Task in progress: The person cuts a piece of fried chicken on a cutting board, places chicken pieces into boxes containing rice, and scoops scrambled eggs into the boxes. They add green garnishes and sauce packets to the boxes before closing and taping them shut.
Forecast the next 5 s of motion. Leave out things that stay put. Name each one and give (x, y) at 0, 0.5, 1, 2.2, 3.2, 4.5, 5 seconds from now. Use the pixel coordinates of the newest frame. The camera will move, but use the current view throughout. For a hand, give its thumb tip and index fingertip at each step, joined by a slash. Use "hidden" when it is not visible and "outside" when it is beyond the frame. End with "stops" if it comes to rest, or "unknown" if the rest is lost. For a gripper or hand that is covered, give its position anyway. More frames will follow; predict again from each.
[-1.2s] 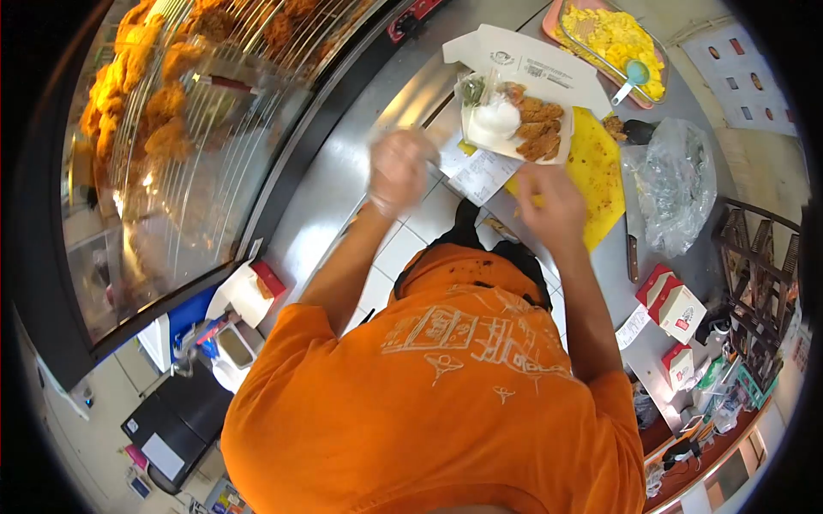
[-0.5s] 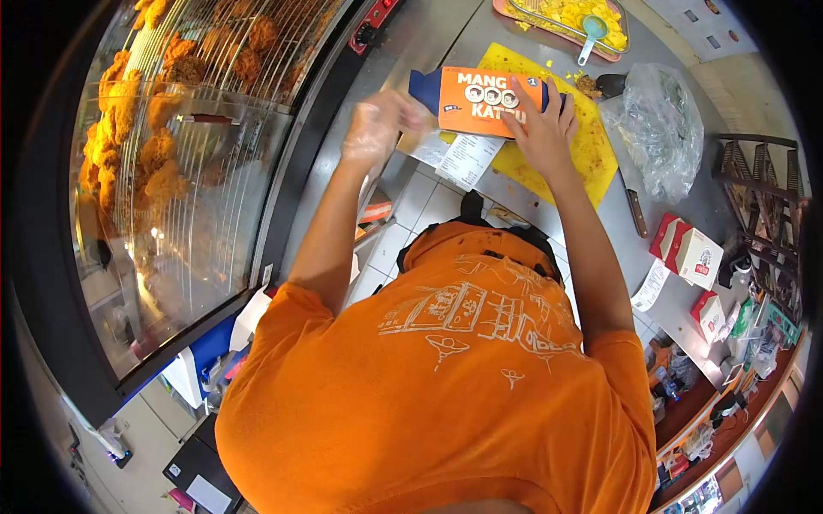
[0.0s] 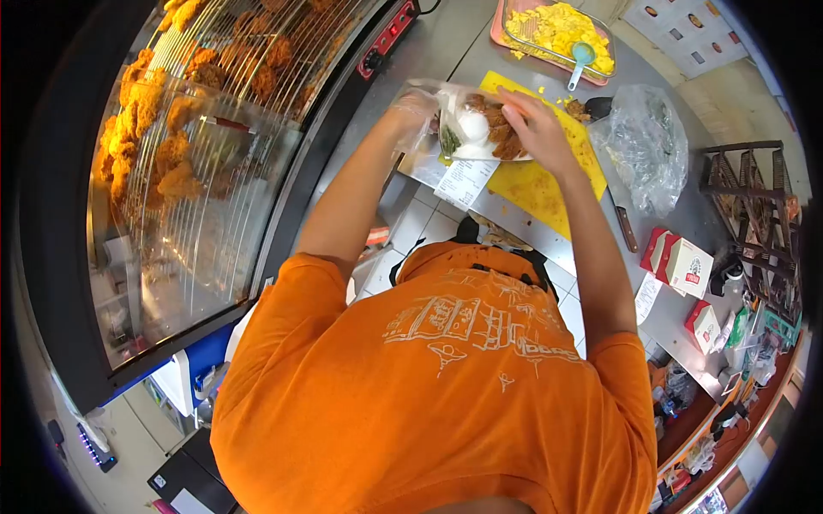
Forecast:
orange katsu takeaway box: (482, 126) (483, 131) (483, 133) (507, 139) (556, 150) (618, 180) (514, 139)
left hand: (448, 109)/(441, 115) (445, 115)/(438, 113) (456, 133)/(451, 122) (478, 128)/(470, 126) (501, 175)/(520, 139) (664, 230)/(682, 200) (498, 172)/(517, 130)
right hand: (508, 108)/(503, 93) (512, 128)/(507, 110) (513, 142)/(525, 113) (531, 108)/(529, 118) (546, 166)/(546, 132) (738, 281)/(737, 280) (508, 159)/(499, 172)

